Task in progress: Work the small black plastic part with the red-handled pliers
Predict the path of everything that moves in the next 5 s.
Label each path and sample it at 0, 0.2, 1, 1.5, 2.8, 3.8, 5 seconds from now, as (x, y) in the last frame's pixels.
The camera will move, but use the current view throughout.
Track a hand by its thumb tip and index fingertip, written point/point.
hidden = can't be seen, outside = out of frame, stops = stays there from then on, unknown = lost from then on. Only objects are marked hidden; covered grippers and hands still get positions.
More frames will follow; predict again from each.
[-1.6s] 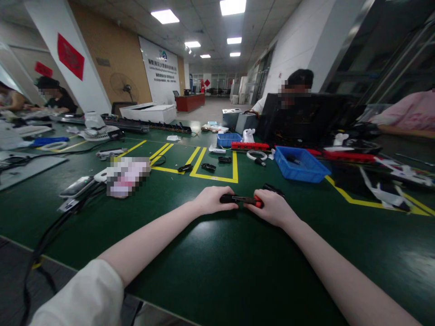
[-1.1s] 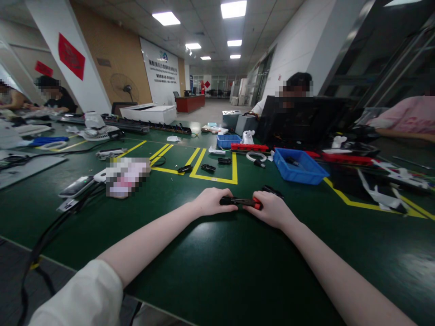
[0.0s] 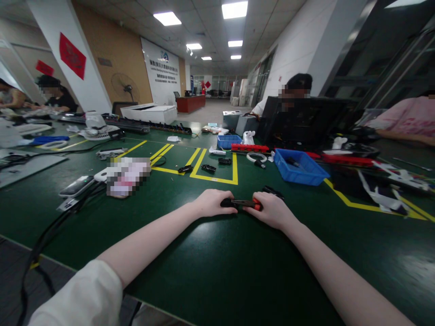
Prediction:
red-handled pliers: (254, 205) (254, 205) (254, 206) (253, 205) (257, 206) (264, 212) (268, 213)
small black plastic part: (228, 203) (228, 203) (228, 204) (228, 203) (228, 202) (229, 205) (231, 213)
left hand: (236, 211)/(233, 202) (237, 211)/(232, 202) (237, 212)/(233, 202) (237, 211)/(233, 202) (237, 209)/(236, 200) (238, 215)/(238, 205) (238, 222)/(233, 212)
right hand: (245, 207)/(257, 208) (245, 207)/(257, 207) (245, 207)/(257, 208) (245, 207)/(257, 208) (255, 211)/(255, 197) (270, 220)/(266, 198) (274, 220)/(270, 202)

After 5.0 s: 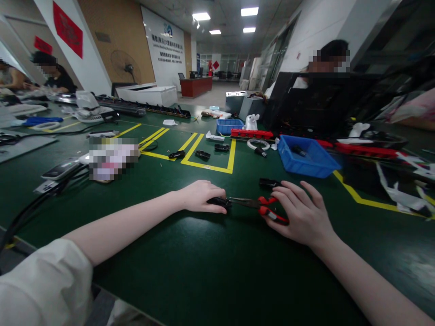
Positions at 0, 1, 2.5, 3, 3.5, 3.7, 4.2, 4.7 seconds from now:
left hand: (225, 213)/(222, 202) (226, 219)/(222, 206) (225, 212)/(234, 203) (222, 203)/(236, 199) (231, 216)/(236, 192) (233, 216)/(237, 192) (234, 219)/(241, 196) (234, 218)/(241, 194)
right hand: (267, 214)/(265, 193) (264, 216)/(264, 200) (265, 217)/(267, 204) (264, 216)/(266, 204) (263, 216)/(266, 204) (264, 216)/(267, 201) stops

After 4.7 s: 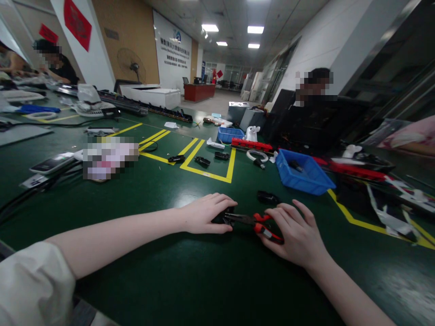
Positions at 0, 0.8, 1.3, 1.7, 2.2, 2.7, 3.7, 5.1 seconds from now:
left hand: (231, 230)/(240, 206) (230, 232)/(239, 206) (231, 232)/(239, 207) (228, 233)/(241, 200) (229, 234)/(238, 198) (229, 234)/(237, 199) (229, 236)/(234, 202) (232, 244)/(238, 211)

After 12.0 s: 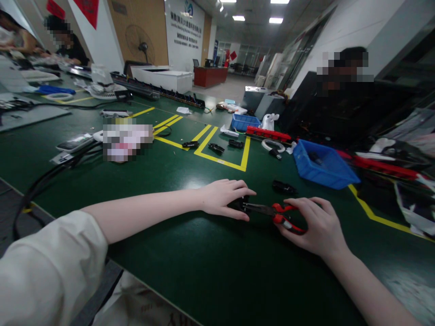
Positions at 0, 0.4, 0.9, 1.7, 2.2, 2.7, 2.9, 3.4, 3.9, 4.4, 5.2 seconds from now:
left hand: (249, 220)/(256, 194) (248, 221)/(256, 194) (248, 221)/(256, 195) (247, 222)/(256, 195) (246, 224)/(254, 197) (246, 224)/(253, 197) (245, 225)/(253, 197) (245, 223)/(250, 204) (244, 223)/(247, 205) (245, 223)/(249, 205) (246, 222)/(241, 206)
right hand: (281, 220)/(283, 202) (282, 218)/(285, 201) (282, 219)/(285, 202) (279, 222)/(282, 206) (279, 223)/(281, 207) (279, 222)/(281, 206) (276, 223)/(277, 206) (275, 226)/(273, 210) (276, 225)/(275, 203) (280, 222)/(281, 201) (281, 220)/(284, 201)

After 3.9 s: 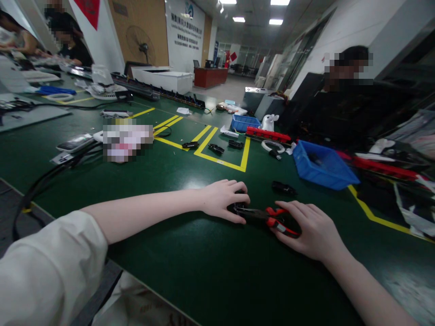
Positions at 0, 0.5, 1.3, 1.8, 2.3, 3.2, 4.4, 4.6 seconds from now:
red-handled pliers: (269, 216) (275, 213) (278, 214) (281, 209) (280, 209) (278, 210) (274, 214) (273, 214)
left hand: (244, 224)/(247, 205) (244, 224)/(248, 205) (245, 222)/(241, 206) (245, 214)/(252, 202) (245, 209)/(250, 196) (248, 215)/(249, 196) (245, 217)/(244, 202) (245, 218)/(243, 203)
right hand: (275, 226)/(275, 203) (279, 222)/(281, 201) (280, 221)/(284, 202) (282, 217)/(287, 199) (282, 215)/(288, 198) (280, 218)/(285, 198) (278, 221)/(282, 206) (278, 220)/(283, 205)

